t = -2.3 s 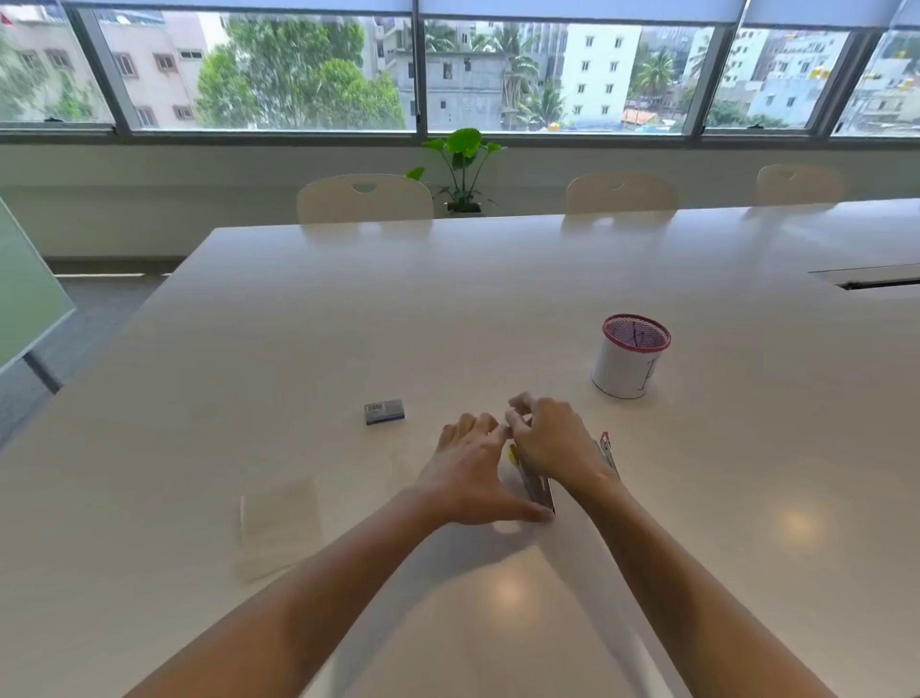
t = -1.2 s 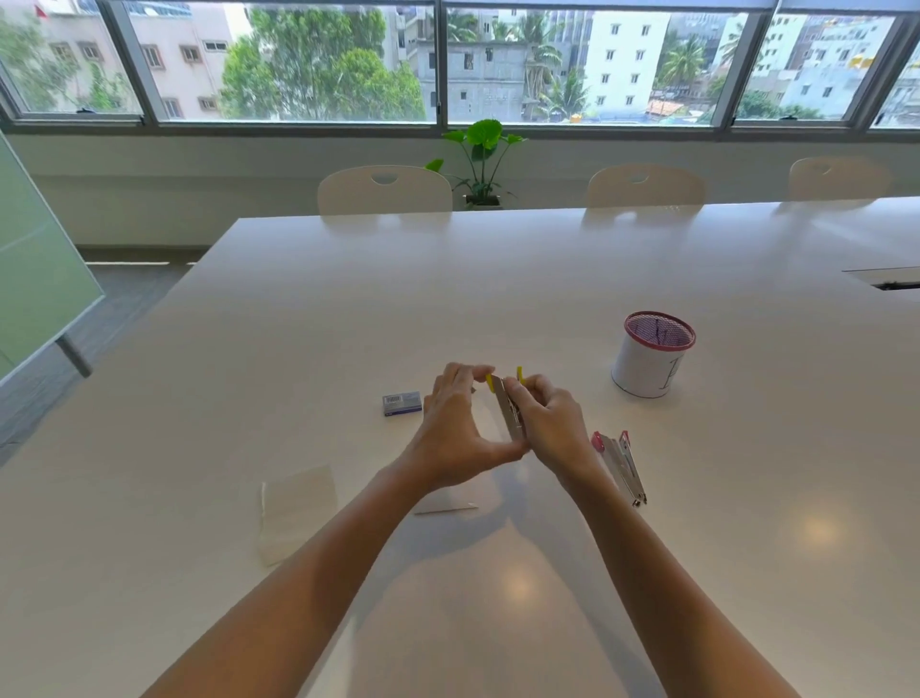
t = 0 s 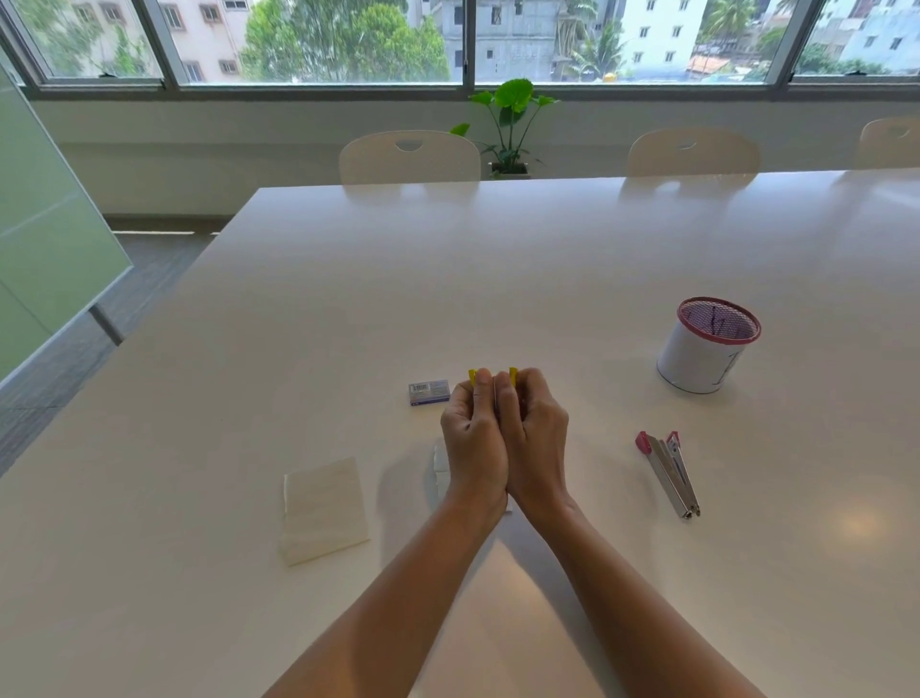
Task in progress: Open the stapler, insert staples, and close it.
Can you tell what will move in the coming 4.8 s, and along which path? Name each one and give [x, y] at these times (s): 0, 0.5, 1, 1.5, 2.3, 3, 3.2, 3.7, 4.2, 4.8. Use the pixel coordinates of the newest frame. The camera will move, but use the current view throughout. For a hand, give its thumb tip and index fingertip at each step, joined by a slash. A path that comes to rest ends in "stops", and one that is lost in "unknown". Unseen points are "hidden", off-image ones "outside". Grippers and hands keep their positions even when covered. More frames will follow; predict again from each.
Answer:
yellow-tipped metal stapler: [494, 381] [501, 404] [468, 397] [476, 388] [512, 426] [506, 480] [491, 472] [485, 472] [482, 474] [476, 471]
left hand: [482, 374]/[512, 388] [452, 365]/[486, 370] [397, 377]/[429, 357] [410, 379]/[436, 368] [497, 405]/[537, 432] [489, 399]/[528, 413] [473, 395]/[513, 405] [470, 394]/[500, 407] [467, 397]/[497, 411] [455, 396]/[495, 415]
right hand: [500, 374]/[502, 404] [525, 369]/[516, 391] [524, 368]/[505, 362] [541, 369]/[549, 364] [551, 356]/[541, 355] [507, 385]/[492, 378] [509, 380]/[491, 370] [483, 412]/[473, 411] [485, 415]/[480, 418] [476, 449]/[472, 435]

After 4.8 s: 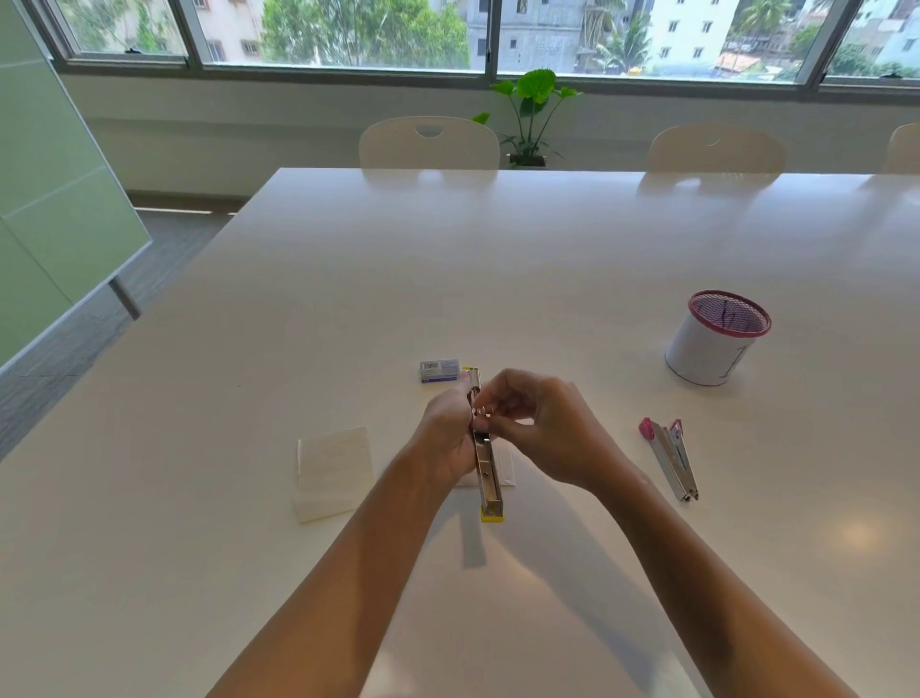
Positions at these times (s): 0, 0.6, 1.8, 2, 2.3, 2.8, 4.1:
yellow-tipped metal stapler: [483, 445] [490, 447] [499, 439] [497, 438] [495, 438] [495, 445] [509, 444]
left hand: [465, 373]/[503, 394] [476, 373]/[501, 387] [485, 352]/[534, 357] [481, 350]/[526, 353] [475, 350]/[523, 347] [481, 357]/[528, 365] [513, 359]/[551, 375]
right hand: [484, 423]/[480, 408] [500, 387]/[501, 383] [496, 406]/[508, 392] [496, 406]/[504, 392] [494, 404]/[501, 388] [496, 419]/[498, 398] [524, 408]/[515, 391]

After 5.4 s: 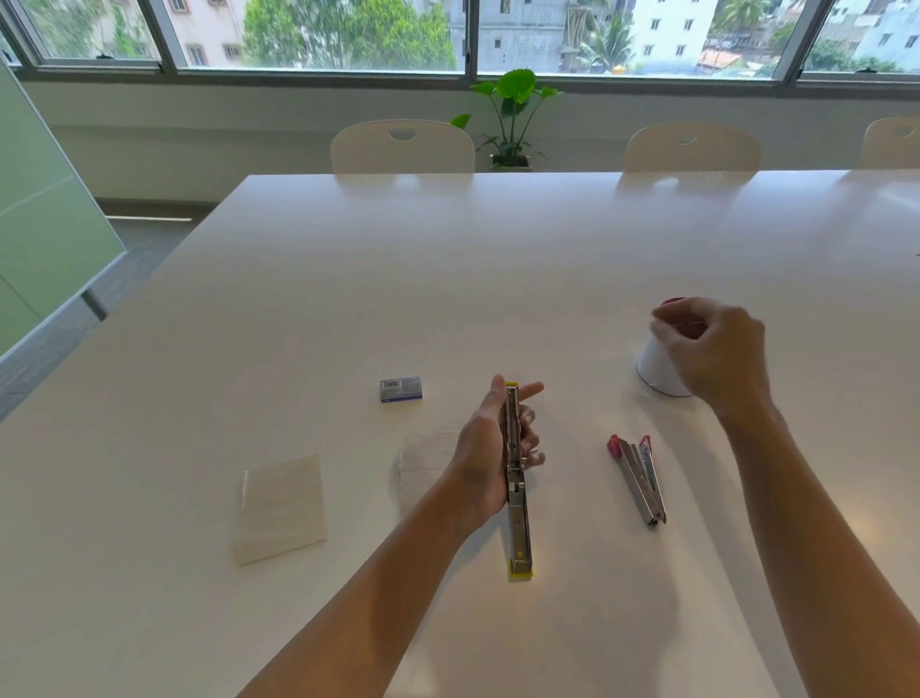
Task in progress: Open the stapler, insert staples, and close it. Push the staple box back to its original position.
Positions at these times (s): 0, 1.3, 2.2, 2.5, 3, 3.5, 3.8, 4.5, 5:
yellow-tipped metal stapler: [516, 475] [539, 520] [504, 513] stops
left hand: [500, 378]/[544, 391] [415, 359]/[415, 356] [390, 399]/[384, 378] [390, 399]/[385, 380] [388, 400]/[385, 373] stops
right hand: [645, 325]/[642, 318] [531, 426]/[533, 432] [429, 389]/[427, 389] [414, 382]/[429, 384] [408, 388]/[428, 393] [418, 380]/[435, 385] [389, 377]/[393, 379] [390, 386]/[391, 377] [397, 371]/[402, 380]

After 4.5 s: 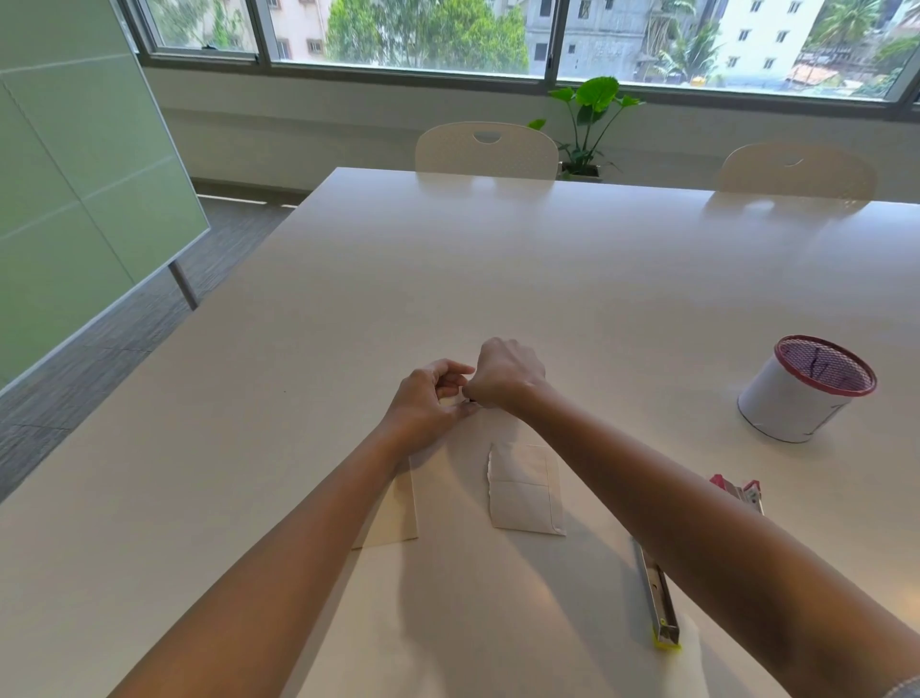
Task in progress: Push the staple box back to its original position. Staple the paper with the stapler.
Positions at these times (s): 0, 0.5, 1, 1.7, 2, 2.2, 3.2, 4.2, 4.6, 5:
yellow-tipped metal stapler: [655, 579] [655, 579] [655, 579] [655, 579] [655, 579] [655, 579] [655, 579] [670, 567] [659, 534] [666, 524]
left hand: [481, 406]/[472, 375] [477, 407]/[471, 373] [466, 381]/[466, 373] [468, 392]/[458, 380] [472, 388]/[459, 382] [476, 389]/[461, 385] [466, 384]/[460, 386] [458, 378]/[461, 376] [573, 385]/[570, 402] [625, 424]/[637, 460]
right hand: [481, 390]/[486, 382] [488, 377]/[494, 387] [511, 376]/[494, 378] [525, 400]/[525, 398] [526, 404]/[525, 392] [518, 404]/[519, 394] [516, 401]/[524, 390] [628, 451]/[659, 473] [601, 396]/[626, 434] [599, 388]/[623, 429]

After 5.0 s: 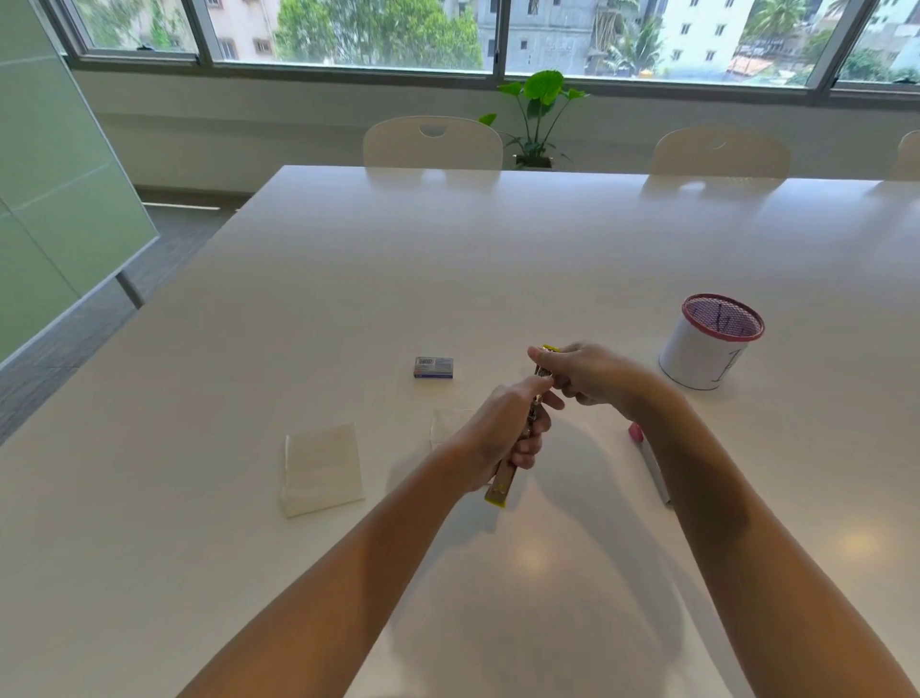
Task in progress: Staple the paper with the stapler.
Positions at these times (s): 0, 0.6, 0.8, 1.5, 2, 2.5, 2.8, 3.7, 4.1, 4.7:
yellow-tipped metal stapler: [526, 426] [491, 410] [482, 409] [468, 404] [465, 406] [469, 411] [467, 409] [471, 404] [474, 407] [481, 403]
left hand: [545, 379]/[558, 411] [507, 376]/[522, 380] [496, 370]/[512, 375] [478, 367]/[498, 366] [475, 368]/[487, 375] [480, 372]/[489, 377] [477, 374]/[491, 378] [481, 374]/[496, 380] [486, 375]/[504, 372] [503, 373]/[508, 371]
right hand: [524, 350]/[545, 385] [544, 338]/[518, 329] [527, 327]/[504, 327] [484, 340]/[485, 337] [481, 348]/[481, 345] [482, 353]/[483, 352] [475, 361]/[482, 352] [477, 374]/[494, 322] [492, 357]/[501, 329] [507, 341]/[500, 336]

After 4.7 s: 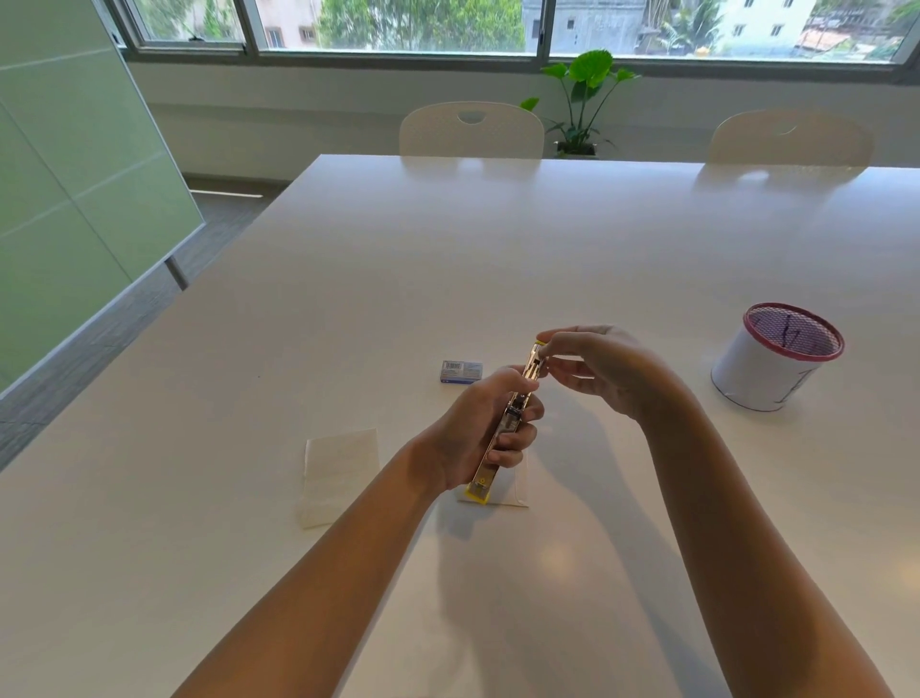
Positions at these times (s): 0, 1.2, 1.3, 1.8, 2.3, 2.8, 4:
yellow-tipped metal stapler: [510, 417] [509, 420] [506, 418] [478, 395] [470, 375] [523, 360] [578, 395]
left hand: [537, 388]/[542, 383] [516, 373]/[547, 394] [513, 370]/[538, 390] [466, 355]/[492, 346] [459, 357]/[483, 347] [511, 357]/[546, 351] [593, 374]/[596, 378]
right hand: [541, 349]/[535, 343] [539, 340]/[528, 341] [538, 342]/[526, 339] [511, 367]/[501, 337] [485, 403]/[474, 377] [522, 342]/[524, 306] [596, 356]/[577, 368]

